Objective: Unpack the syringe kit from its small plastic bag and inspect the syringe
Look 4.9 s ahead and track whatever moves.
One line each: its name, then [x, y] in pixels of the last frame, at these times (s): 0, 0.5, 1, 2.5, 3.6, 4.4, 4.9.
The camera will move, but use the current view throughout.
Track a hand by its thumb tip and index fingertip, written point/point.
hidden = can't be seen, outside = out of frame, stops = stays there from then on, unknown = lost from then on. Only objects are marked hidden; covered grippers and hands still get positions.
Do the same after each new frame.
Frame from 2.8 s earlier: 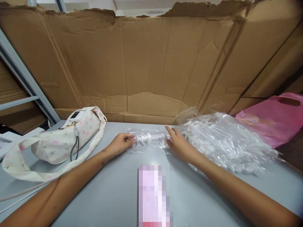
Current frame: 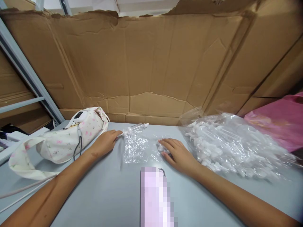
small clear plastic bag: [143, 148] [142, 149] [144, 149] [154, 131] [172, 120] [176, 112] [178, 112]
bunch of small white nozzle tips: [162, 148] [162, 148] [161, 145] [149, 136] [143, 147] [142, 147] [144, 151]
left hand: [117, 138]/[123, 135] [124, 137]/[131, 135] [129, 143]/[126, 147] [131, 141]/[129, 133] [141, 155]/[143, 141] stops
right hand: [163, 152]/[158, 142] [162, 153]/[158, 141] [163, 151]/[158, 140] [178, 137]/[164, 127] [191, 121]/[189, 112] [200, 122]/[191, 111] [201, 126]/[192, 113]

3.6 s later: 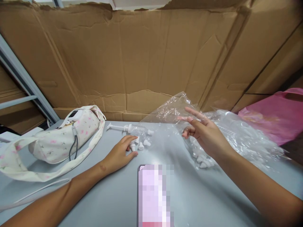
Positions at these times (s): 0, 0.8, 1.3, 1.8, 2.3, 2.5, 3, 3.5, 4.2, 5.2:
small clear plastic bag: [168, 117] [172, 108] [173, 108] [178, 99] [163, 168] [159, 177] [150, 182] [148, 182] [149, 186] [147, 145]
bunch of small white nozzle tips: [139, 144] [139, 145] [141, 148] [144, 149] [146, 150] stops
left hand: [137, 152]/[140, 139] [136, 152]/[139, 140] [137, 153]/[139, 140] [139, 155]/[142, 144] [126, 133]/[133, 137] [130, 136]/[138, 143] [139, 145]/[137, 147] [137, 149]/[141, 147] [144, 152]/[142, 161] [133, 136]/[135, 144]
right hand: [187, 117]/[185, 108] [195, 118]/[186, 107] [195, 122]/[187, 109] [204, 113]/[203, 98] [171, 133]/[166, 131] [160, 152]/[156, 148] [159, 145]/[167, 152] [157, 148]/[162, 155] [153, 158]/[160, 163] [161, 144]/[165, 149]

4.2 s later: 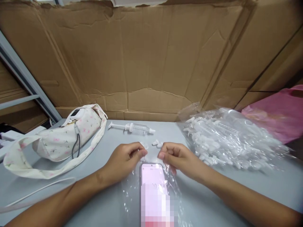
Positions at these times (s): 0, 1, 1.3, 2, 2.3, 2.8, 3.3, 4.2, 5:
small clear plastic bag: [151, 184] [149, 144] [158, 128] [156, 120] [154, 124] [154, 117] [154, 108] [139, 109] [150, 110]
left hand: [147, 151]/[145, 159] [135, 135]/[137, 142] [144, 146]/[145, 148] [139, 143]/[138, 128] [145, 147]/[139, 135] [142, 142]/[139, 137] [137, 139]/[141, 135] [140, 139]/[135, 139] [131, 134]/[134, 127]
right hand: [156, 156]/[163, 162] [163, 142]/[167, 147] [172, 128]/[171, 133] [164, 138]/[164, 137] [171, 133]/[160, 136] [160, 145]/[159, 141] [162, 139]/[160, 141] [164, 137]/[161, 135] [171, 112]/[172, 114]

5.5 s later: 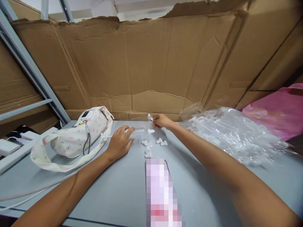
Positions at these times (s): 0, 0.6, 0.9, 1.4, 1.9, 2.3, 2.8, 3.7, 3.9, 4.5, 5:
clear syringe with white plunger: [132, 134] [132, 138] [133, 139] [133, 139] [133, 139] [133, 139] [134, 139] [162, 123] [169, 121] [167, 128] [169, 128]
small clear plastic bag: [137, 122] [137, 129] stops
left hand: [132, 138]/[134, 130] [132, 141]/[134, 133] [132, 142]/[134, 134] [132, 143]/[134, 134] [132, 143]/[134, 135] [131, 143]/[133, 135] [132, 141]/[133, 134] [150, 131]/[157, 121] [155, 139]/[151, 129] [152, 143]/[143, 143] [155, 144]/[148, 153]
right hand: [150, 122]/[151, 120] [166, 154]/[157, 146] [166, 164]/[157, 152] [166, 178]/[152, 169] [167, 187]/[150, 177] [179, 175]/[166, 163] [179, 169]/[168, 154] [157, 134]/[156, 125] [161, 130]/[161, 126] [165, 126]/[162, 131] [166, 128]/[163, 128]

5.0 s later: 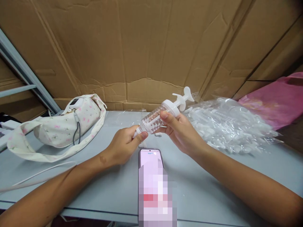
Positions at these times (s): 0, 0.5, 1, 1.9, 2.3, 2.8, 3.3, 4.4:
clear syringe with white plunger: [164, 113] [170, 110] [165, 113] [162, 124] [164, 116] [168, 111] [167, 112] [150, 122]
left hand: [148, 131]/[141, 141] [137, 118]/[141, 137] [139, 120]/[141, 129] [135, 122]/[128, 133] [132, 115]/[136, 126] [139, 120]/[140, 128] [139, 133]/[131, 138] [150, 136]/[149, 132]
right hand: [161, 112]/[158, 113] [164, 113]/[162, 111] [157, 114]/[158, 114] [153, 134]/[153, 116] [153, 121]/[154, 116] [159, 112]/[163, 112] [157, 119]/[157, 113] [154, 118]/[152, 117]

